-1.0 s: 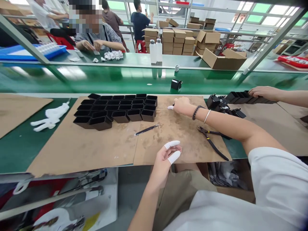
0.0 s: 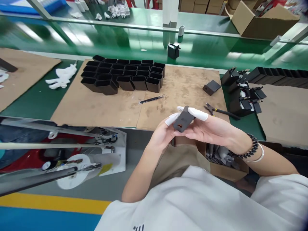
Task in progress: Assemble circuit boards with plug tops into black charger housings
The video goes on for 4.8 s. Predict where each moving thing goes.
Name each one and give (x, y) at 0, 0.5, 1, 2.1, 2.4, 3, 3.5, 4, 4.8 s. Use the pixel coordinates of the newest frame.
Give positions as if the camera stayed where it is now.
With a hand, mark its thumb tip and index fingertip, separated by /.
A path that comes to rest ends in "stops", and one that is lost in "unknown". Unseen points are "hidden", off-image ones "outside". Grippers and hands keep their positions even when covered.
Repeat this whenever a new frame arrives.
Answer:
black charger housing: (184, 119) (181, 125) (183, 130) (182, 123) (183, 121) (181, 115) (180, 113) (175, 111) (173, 114)
yellow and black cutting pliers: (217, 110) (217, 110) (217, 110) (217, 110) (217, 110) (214, 114) (210, 129) (190, 136) (184, 132)
green circuit board with plug top: hidden (182, 125) (186, 131) (186, 125) (187, 124) (183, 118) (180, 116) (176, 113) (177, 113)
left hand: (179, 114)/(182, 117) (195, 139)/(184, 116) (193, 144)/(189, 117) (190, 143)/(192, 115) (191, 140)/(191, 116) (188, 127)/(181, 110) (189, 125)/(178, 107) (185, 120)/(171, 104) (167, 119)/(177, 105)
right hand: (182, 109)/(173, 115) (181, 145)/(175, 106) (192, 126)/(185, 119) (187, 117)/(189, 116) (189, 115)/(192, 114) (211, 122)/(220, 108) (214, 127)/(201, 137) (185, 146)/(178, 127) (186, 138)/(181, 123)

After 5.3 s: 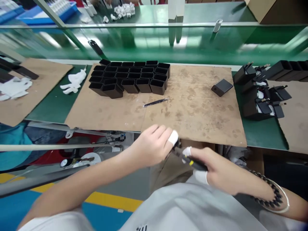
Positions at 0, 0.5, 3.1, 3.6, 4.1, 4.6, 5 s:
black charger housing: (175, 144) (119, 124) (176, 87) stops
black charger housing: (222, 87) (222, 87) (225, 81) (183, 105) (167, 92) stops
yellow and black cutting pliers: (189, 160) (227, 110) hidden (247, 148) (225, 123) (219, 116) (219, 116)
green circuit board with plug top: (188, 103) (197, 81) hidden hidden hidden hidden hidden
green circuit board with plug top: hidden hidden hidden hidden hidden (266, 40) (247, 45)
left hand: (166, 141)/(167, 143) (124, 123)/(115, 109) (235, 100)/(231, 72) (187, 112)/(180, 99) (173, 101)/(164, 93) (167, 103)/(157, 95) (164, 102)/(155, 97)
right hand: (196, 170)/(186, 167) (221, 122)/(208, 112) unknown

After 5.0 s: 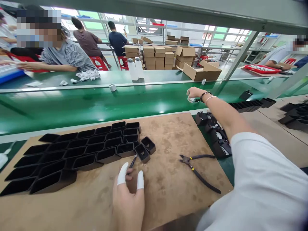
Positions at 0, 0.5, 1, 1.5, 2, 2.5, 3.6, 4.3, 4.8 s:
black charger housing: (142, 153) (142, 153) (142, 152) (176, 205) outside outside (170, 203) (177, 214) (171, 195)
green circuit board with plug top: (193, 99) (184, 135) (184, 136) (202, 205) outside outside (166, 186) (178, 210) (174, 184)
left hand: (137, 172)/(126, 164) (143, 172)/(133, 160) (147, 160)/(136, 143) (179, 218)/(169, 189) outside/(192, 223) outside (183, 214)/(160, 181) outside/(170, 187) (179, 194)/(163, 179)
right hand: (184, 98)/(185, 95) (193, 143)/(183, 130) (188, 142)/(183, 136) outside/(192, 190) outside outside outside/(180, 166) (187, 203)/(176, 191) (178, 194)/(177, 187)

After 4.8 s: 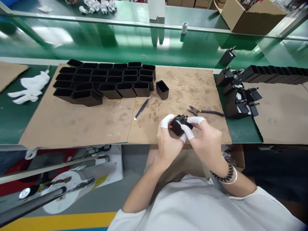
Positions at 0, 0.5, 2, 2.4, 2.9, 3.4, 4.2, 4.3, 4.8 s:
black charger housing: (178, 127) (172, 126) (167, 140) (163, 138) (169, 134) (173, 134) (188, 135) (192, 135) (189, 61)
green circuit board with plug top: (182, 121) hidden hidden (170, 139) (163, 119) (170, 117) (173, 128) (175, 130) (192, 49)
left hand: (183, 131)/(173, 116) (156, 136)/(139, 122) (179, 137)/(167, 120) (160, 119)/(173, 125) (190, 132)/(163, 121) (188, 134)/(164, 122) (177, 138)/(172, 130) (181, 142)/(177, 133) (167, 127)/(166, 118)
right hand: (184, 126)/(185, 122) (178, 132)/(174, 127) (182, 139)/(179, 138) (187, 127)/(187, 128) (178, 137)/(168, 132) (180, 134)/(174, 127) (194, 122)/(181, 123) (194, 121)/(178, 124) (190, 64)/(196, 52)

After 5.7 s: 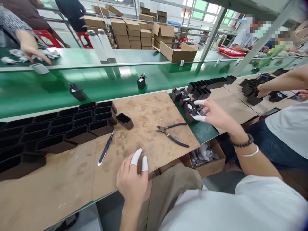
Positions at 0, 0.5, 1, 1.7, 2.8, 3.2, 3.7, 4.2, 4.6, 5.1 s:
yellow and black cutting pliers: (170, 132) (170, 132) (170, 132) (170, 132) (173, 130) (172, 134) (170, 158) (162, 172) (165, 169) (192, 177)
black charger housing: (196, 114) (202, 116) (186, 149) (155, 160) (128, 159) (119, 160) (133, 158) (137, 159) (145, 159) (106, 193)
green circuit board with plug top: hidden hidden (187, 146) (159, 150) (119, 141) (117, 142) (138, 145) (144, 149) (153, 150) (167, 175)
left hand: (142, 156)/(141, 149) (143, 155)/(140, 149) (186, 160)/(177, 134) (166, 166)/(150, 142) (125, 171)/(134, 145) (97, 163)/(136, 146) (142, 157)/(123, 150) (140, 157)/(131, 145) (139, 159)/(139, 149) unknown
right hand: (194, 115)/(193, 102) (198, 122)/(198, 110) (185, 158)/(180, 139) (159, 169)/(151, 152) (173, 134)/(171, 131) (177, 126)/(158, 139) (170, 173)/(155, 154) (173, 174)/(151, 160) (169, 173)/(159, 170) (204, 186)/(187, 180)

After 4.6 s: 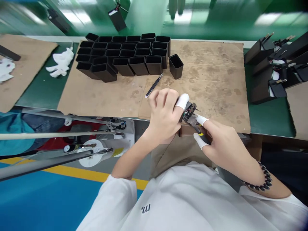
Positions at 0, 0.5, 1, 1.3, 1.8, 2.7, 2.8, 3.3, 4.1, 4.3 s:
yellow and black cutting pliers: (200, 130) (221, 154) (217, 83) (229, 109) (251, 119) (249, 115) (249, 115) (254, 119) (307, 137) (257, 109)
black charger housing: (184, 112) (149, 117) (108, 124) (150, 123) (216, 113) (216, 113) (216, 113) (216, 113) (216, 113) hidden
green circuit board with plug top: (191, 110) (193, 138) (197, 71) (196, 73) (196, 73) hidden hidden hidden hidden hidden
black charger with plug top: (267, 90) (267, 90) (267, 90) (267, 90) (267, 90) (267, 90) (267, 90) (267, 90) (239, 96) (223, 107)
right hand: (202, 136)/(193, 127) (232, 169)/(214, 153) (214, 83)/(208, 84) (229, 105)/(208, 105) (257, 113)/(244, 114) (256, 109)/(243, 115) (257, 110)/(242, 113) (260, 116)/(246, 115) (275, 131)/(279, 123) (232, 116)/(245, 100)

